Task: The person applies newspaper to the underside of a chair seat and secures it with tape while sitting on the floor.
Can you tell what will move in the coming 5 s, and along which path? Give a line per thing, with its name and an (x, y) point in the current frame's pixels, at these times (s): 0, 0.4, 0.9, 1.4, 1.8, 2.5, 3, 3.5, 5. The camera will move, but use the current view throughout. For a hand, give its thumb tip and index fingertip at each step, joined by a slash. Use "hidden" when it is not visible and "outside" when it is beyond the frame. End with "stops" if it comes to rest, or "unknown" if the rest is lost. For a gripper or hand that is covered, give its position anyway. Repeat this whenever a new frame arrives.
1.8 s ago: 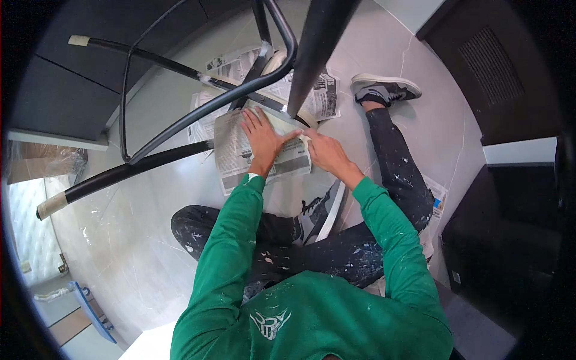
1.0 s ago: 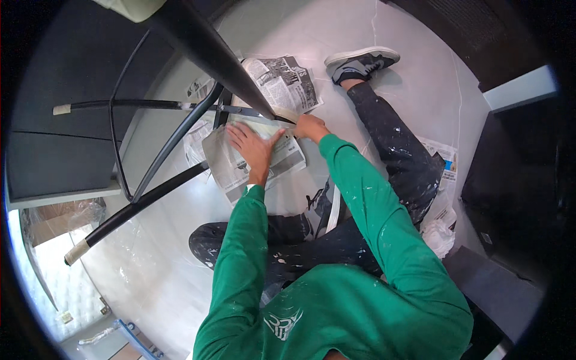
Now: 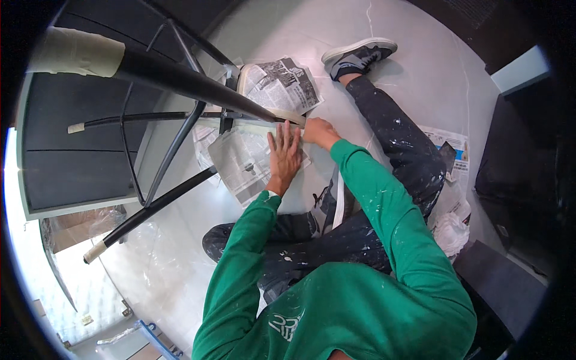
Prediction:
roll of masking tape: hidden hidden (326, 132) (327, 134) (336, 146) (336, 146) (336, 146) (336, 146) (288, 191)
left hand: (298, 152)/(297, 130) (300, 153)/(299, 133) (301, 154)/(298, 132) (302, 151)/(301, 130) (286, 147)/(275, 127) (260, 133)/(242, 125) (253, 130)/(236, 124) (256, 130)/(240, 124) (273, 190)/(273, 189)
right hand: (300, 133)/(308, 132) (301, 133)/(306, 130) (301, 137)/(305, 136) (313, 143)/(311, 139) (312, 143)/(309, 123) (297, 134)/(299, 135) (299, 132)/(303, 136) (298, 139)/(303, 142) (293, 201)/(284, 184)

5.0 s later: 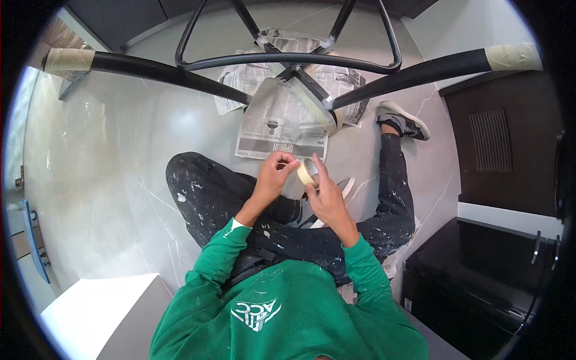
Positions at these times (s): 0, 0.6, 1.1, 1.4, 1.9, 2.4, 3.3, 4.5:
roll of masking tape: (308, 173) (313, 185) (348, 155) (357, 157) (335, 164) (335, 164) (335, 164) hidden
left hand: (296, 162)/(294, 161) (276, 152)/(274, 150) (247, 127)/(233, 112) (257, 116)/(249, 106) (257, 122)/(261, 115) (264, 128)/(270, 116) (263, 128)/(270, 118) (253, 141)/(249, 134)
right hand: (311, 185)/(312, 165) (303, 182)/(303, 177) (348, 156)/(354, 147) (356, 153)/(366, 142) (298, 92)/(287, 78) (308, 104)/(299, 98) (294, 112)/(280, 94) (294, 115)/(286, 94)

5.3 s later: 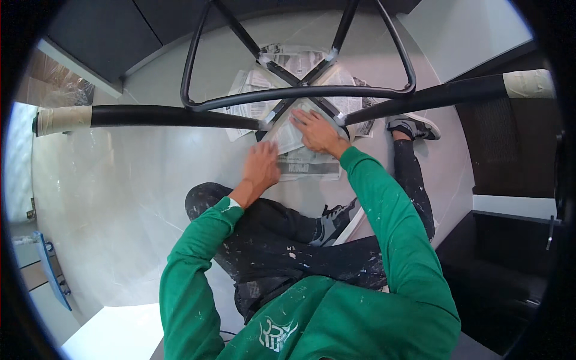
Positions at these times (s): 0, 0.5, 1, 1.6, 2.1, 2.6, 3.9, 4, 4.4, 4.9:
roll of masking tape: hidden hidden (373, 176) (346, 166) (285, 148) (265, 145) (248, 162) (250, 162) (257, 162) (257, 161)
left hand: (276, 165)/(278, 138) (284, 173)/(280, 143) (277, 175)/(279, 146) (279, 162)/(278, 146) (278, 151)/(278, 143) (269, 157)/(271, 151) (265, 147)/(270, 152) stops
right hand: (305, 137)/(293, 118) (296, 132)/(293, 114) (360, 176)/(363, 169) (340, 180)/(343, 177) (282, 160)/(285, 156) (284, 120)/(283, 117) (299, 102)/(301, 101) stops

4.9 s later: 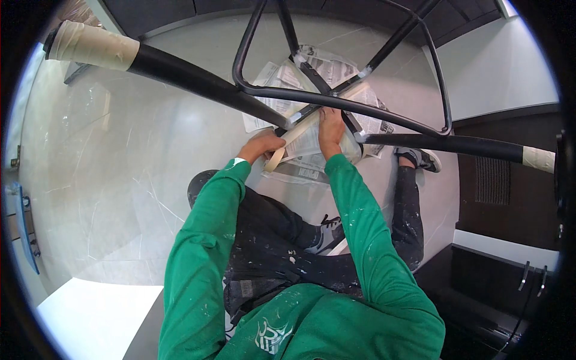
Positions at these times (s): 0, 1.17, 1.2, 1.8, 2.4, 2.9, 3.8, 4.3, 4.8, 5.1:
roll of masking tape: (275, 159) (269, 161) (267, 162) (261, 162) (260, 161) (262, 162) hidden hidden (229, 157) (220, 158)
left hand: (282, 145)/(278, 149) (277, 147)/(267, 154) (276, 148)/(266, 155) (276, 147)/(263, 152) (273, 146)/(265, 143) (271, 146)/(265, 150) (268, 142)/(261, 143) (261, 145)/(260, 145) (239, 145)/(241, 138) (240, 148)/(242, 126)
right hand: (321, 109)/(324, 107) (309, 127)/(319, 107) (308, 127)/(319, 108) (307, 129)/(319, 108) (309, 125)/(318, 109) (278, 146)/(281, 143) (279, 139)/(279, 137) (274, 141)/(277, 135) stops

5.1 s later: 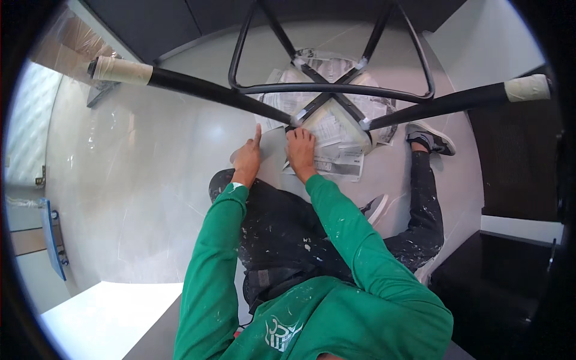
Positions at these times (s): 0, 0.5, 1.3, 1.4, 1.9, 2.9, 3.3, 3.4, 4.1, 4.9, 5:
black metal-legged chair: (330, 89) (330, 89) (330, 89) (330, 89) (330, 89) outside outside outside outside outside outside
newspaper sheet with OPINION heading: (330, 144) (322, 143) (332, 138) (336, 142) (367, 142) hidden hidden hidden (358, 50) (363, 22) (371, 29)
left hand: (257, 150)/(257, 129) (285, 140)/(277, 136) (324, 129)/(327, 115) (330, 127)/(329, 112) (283, 131)/(263, 125) unknown
right hand: (287, 144)/(289, 136) (347, 162)/(348, 158) (337, 146)/(339, 127) (336, 149)/(339, 129) (384, 149)/(393, 127) (516, 96)/(498, 124) (424, 86)/(403, 110) (403, 86)/(385, 109) (362, 108)/(351, 125) (359, 120)/(352, 137) (354, 119)/(347, 136)

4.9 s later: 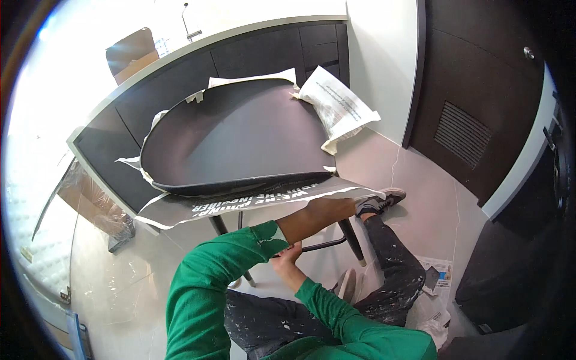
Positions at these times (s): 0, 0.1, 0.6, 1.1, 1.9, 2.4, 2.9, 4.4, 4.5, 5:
roll of masking tape: (234, 282) (234, 282) (234, 282) (234, 282) (234, 282) (234, 282) (234, 282) (221, 268) (222, 258) (267, 271)
newspaper sheet with OPINION heading: (256, 198) (261, 199) (264, 205) (264, 197) (252, 175) (245, 155) (228, 156) (222, 166) stops
left hand: (338, 199)/(342, 191) (338, 200)/(342, 192) (346, 201)/(352, 192) (347, 215)/(355, 205) (168, 178)/(163, 170) (173, 155)/(164, 163) (291, 196)/(309, 161) (215, 264)/(213, 264) (214, 260)/(212, 259) (254, 275)/(251, 263)
right hand: (291, 237)/(291, 247) (288, 237)/(288, 248) (295, 234)/(287, 235) (291, 232)/(277, 229) (329, 163)/(327, 150) (320, 148)/(325, 148) (321, 154)/(313, 152) (386, 241)/(390, 188) (318, 301)/(315, 264) (267, 289)/(267, 272)

